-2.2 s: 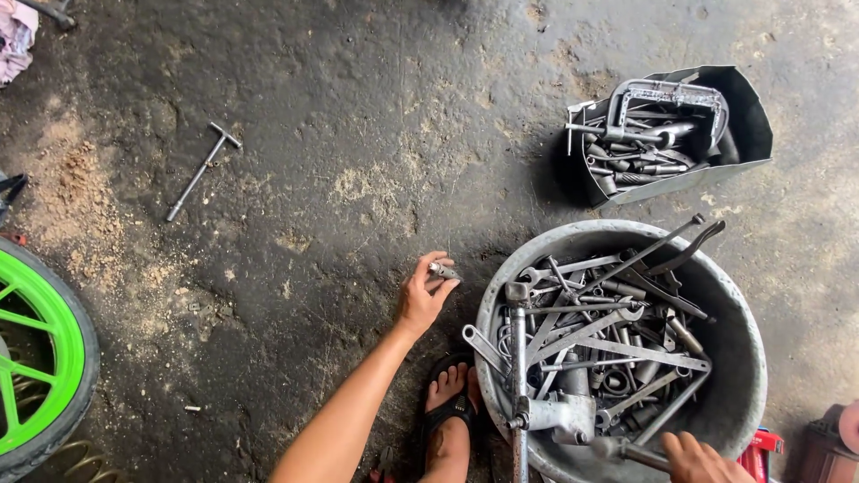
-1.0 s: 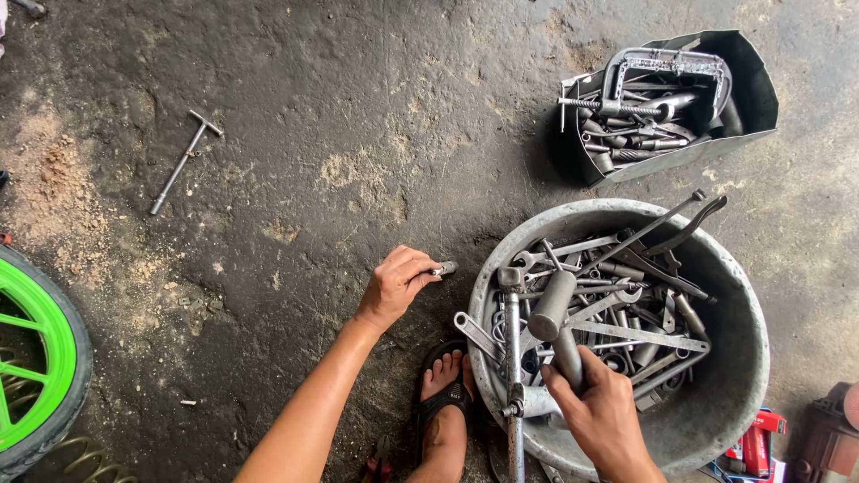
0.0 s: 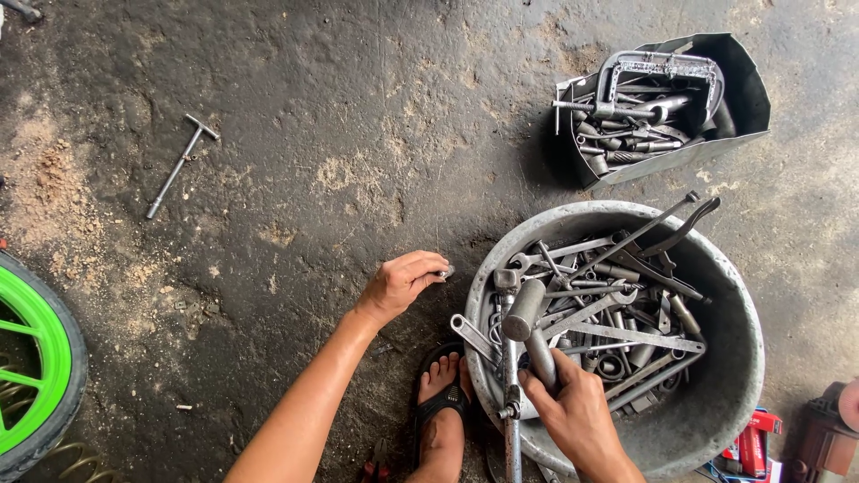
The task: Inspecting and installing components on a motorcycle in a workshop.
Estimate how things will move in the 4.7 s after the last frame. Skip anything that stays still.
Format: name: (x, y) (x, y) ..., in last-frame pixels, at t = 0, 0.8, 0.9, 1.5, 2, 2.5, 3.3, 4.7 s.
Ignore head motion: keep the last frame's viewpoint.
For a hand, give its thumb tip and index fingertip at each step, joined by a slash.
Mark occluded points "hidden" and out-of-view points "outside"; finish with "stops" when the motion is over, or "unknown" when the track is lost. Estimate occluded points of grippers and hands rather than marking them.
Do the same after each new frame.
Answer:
steel hammer: (532, 333) (460, 301) (461, 300) (460, 297) (459, 298) (469, 288) (458, 295) (453, 300)
right hand: (523, 375)/(535, 372) (467, 332)/(478, 319) (467, 331)/(479, 320) (469, 328)/(487, 324) (467, 325)/(482, 320) (467, 323)/(481, 316) (463, 327)/(479, 319) (463, 329)/(481, 326)

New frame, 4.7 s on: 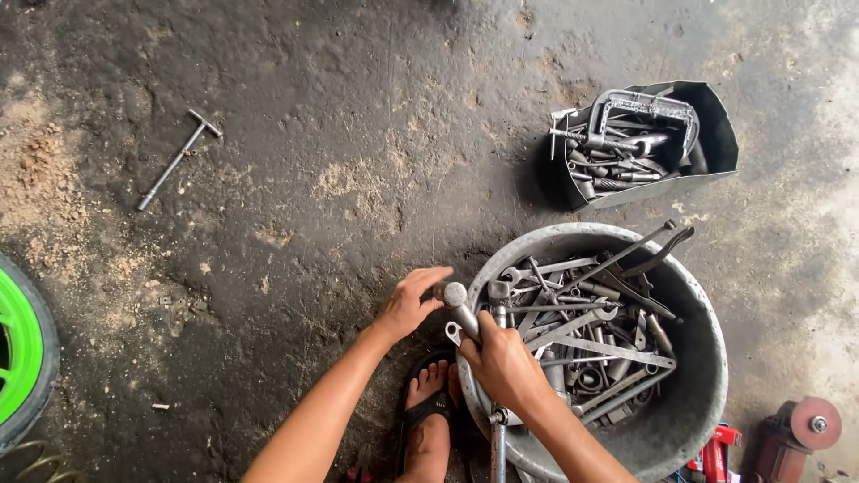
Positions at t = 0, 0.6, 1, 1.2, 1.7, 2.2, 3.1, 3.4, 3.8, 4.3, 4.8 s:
steel hammer: (460, 307) (488, 307) (475, 309) (496, 309) (596, 366) (594, 349) stops
tubular spark plug socket: hidden (439, 290) (443, 289) (449, 292) (440, 312) (476, 368) (464, 344) (496, 357) (526, 306) (428, 250) (417, 266)
small hex-headed metal plug: hidden (440, 288) (451, 290) (457, 290) (472, 292) (503, 368) (489, 309) (527, 331) (519, 273) (414, 236) (402, 251)
left hand: (446, 302)/(448, 268) (445, 295)/(446, 277) (447, 299)/(440, 258) (445, 301)/(442, 272) (421, 307)/(425, 316) (462, 351)/(456, 358) (460, 332)/(465, 348) (479, 350)/(482, 360) (485, 363)/(495, 363) (405, 337)/(418, 337) (409, 334)/(422, 335)
right hand: (466, 337)/(482, 334) (478, 339)/(487, 329) (473, 337)/(484, 333) (486, 339)/(493, 343) (580, 391)/(596, 399) (572, 395)/(583, 381) (595, 385)/(600, 380) (524, 384)/(524, 372) (523, 327)/(529, 328) (433, 260)/(442, 259) (416, 273)/(428, 275)

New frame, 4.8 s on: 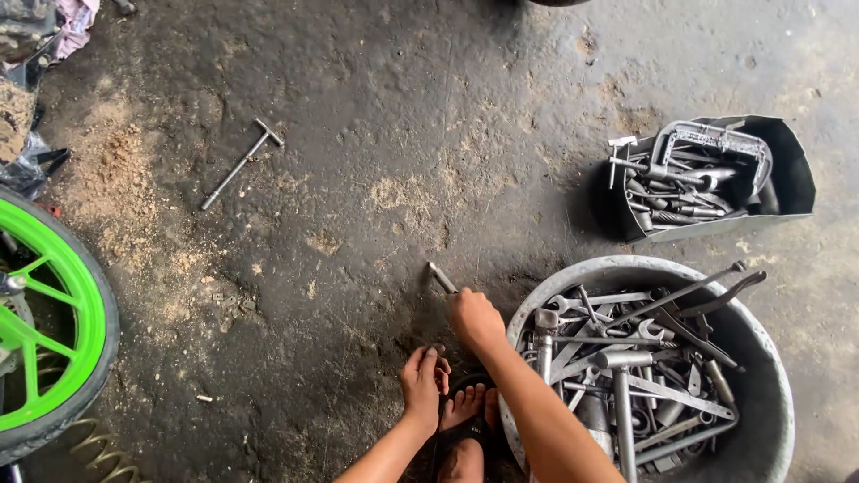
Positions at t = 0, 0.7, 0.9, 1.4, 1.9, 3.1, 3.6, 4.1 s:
tubular spark plug socket: (446, 283) (433, 286) (429, 325) (508, 400) outside outside outside outside
small hex-headed metal plug: (432, 267) (421, 258) (411, 290) (490, 358) (622, 471) outside outside outside
left hand: (433, 350)/(445, 353) (418, 346)/(426, 346) (392, 314)/(405, 308) (496, 346)/(495, 349) (669, 473)/(661, 470) outside outside outside
right hand: (444, 290)/(456, 293) (440, 313)/(448, 324) (441, 352)/(444, 352) (513, 427)/(506, 422) outside outside outside outside

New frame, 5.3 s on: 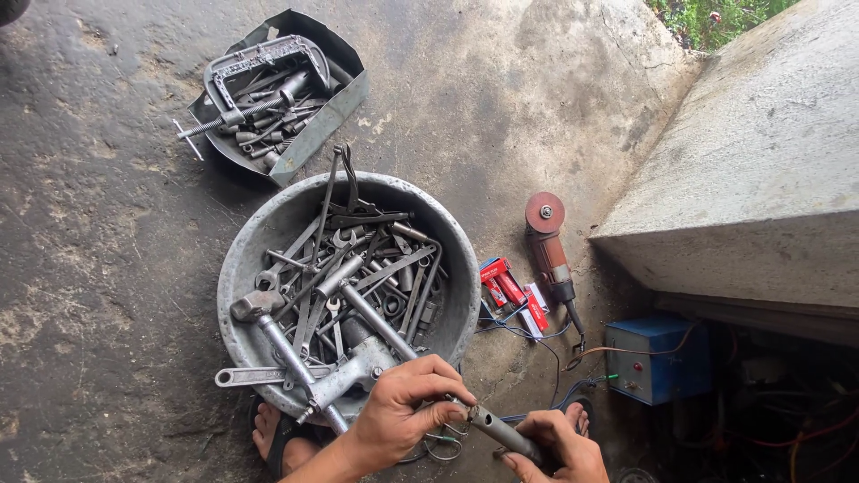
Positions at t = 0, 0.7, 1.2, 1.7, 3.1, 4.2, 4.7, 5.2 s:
tubular spark plug socket: (507, 436) (505, 434) (501, 432) (483, 430) (503, 393) (362, 321) (388, 312) (392, 321)
small hex-headed metal plug: (459, 405) (458, 408) (455, 406) (447, 395) (174, 332) hidden hidden hidden
red and blue spark plug box: (499, 287) (499, 287) (499, 287) (499, 287) (499, 287) (499, 287) (523, 265) (524, 259)
left hand: (465, 415)/(468, 399) (463, 415)/(467, 404) (459, 412)/(462, 402) (451, 403)/(455, 396) (180, 327)/(180, 316) (380, 334)/(362, 325) (405, 326)/(385, 312) (406, 337)/(390, 320)
right hand: (512, 459)/(526, 421) (519, 453)/(517, 428) (513, 458)/(515, 426) (505, 458)/(497, 441) (511, 419)/(505, 410) (535, 315)/(551, 291) (521, 291)/(544, 262) (499, 294)/(535, 247)

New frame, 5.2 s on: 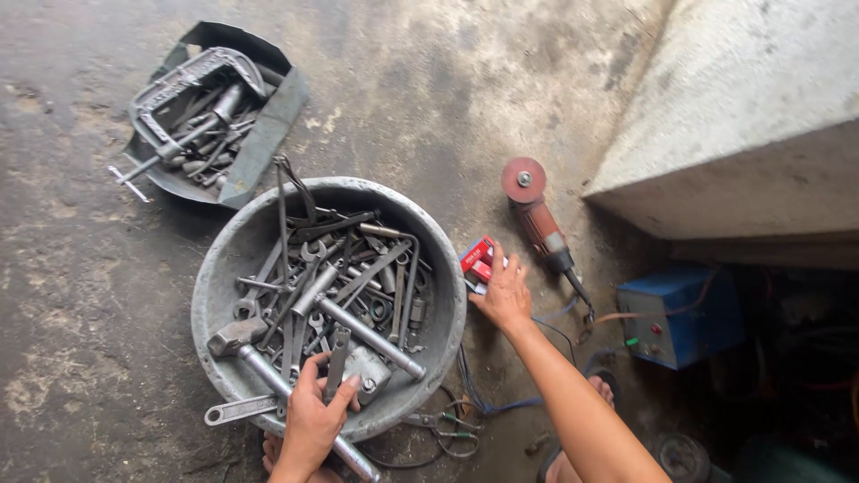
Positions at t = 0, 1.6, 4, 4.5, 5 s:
tubular spark plug socket: (337, 362) hidden hidden hidden outside
red and blue spark plug box: (481, 263) hidden outside hidden hidden

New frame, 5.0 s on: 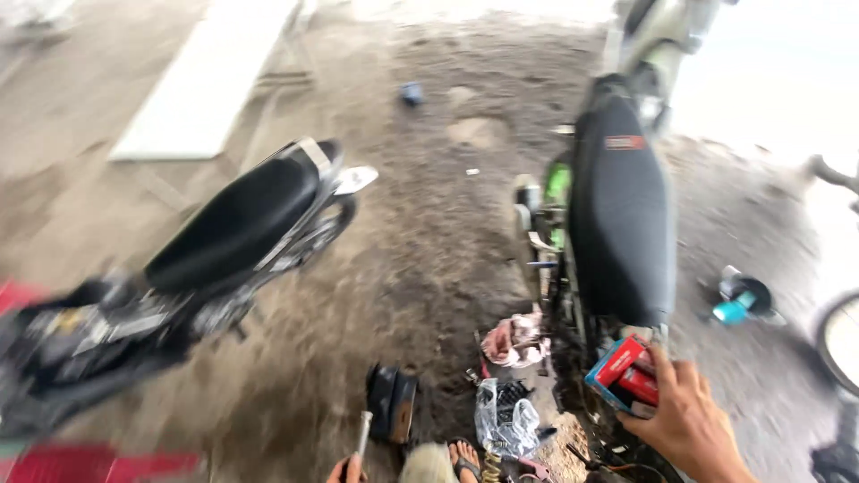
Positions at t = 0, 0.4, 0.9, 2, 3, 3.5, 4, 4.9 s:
tubular spark plug socket: (362, 440) (384, 281) (476, 184) (563, 241) (639, 339) (602, 336) hidden hidden
red and blue spark plug box: (627, 377) (504, 312) (424, 270) (407, 271) (421, 333) (462, 316) (552, 293) (552, 293)
left hand: (354, 447)/(357, 453) (371, 284)/(372, 288) (467, 174)/(476, 176) (552, 246)/(562, 252) (625, 340)/(636, 347) (595, 332)/(606, 340) (547, 341)/(549, 347) (550, 345)/(549, 347)
right hand: (619, 418)/(655, 342) (475, 354)/(550, 326) (396, 272)/(433, 305) (406, 259)/(394, 290) (430, 330)/(403, 333) (456, 308)/(445, 323) (564, 330)/(572, 344) (560, 343)/(571, 351)

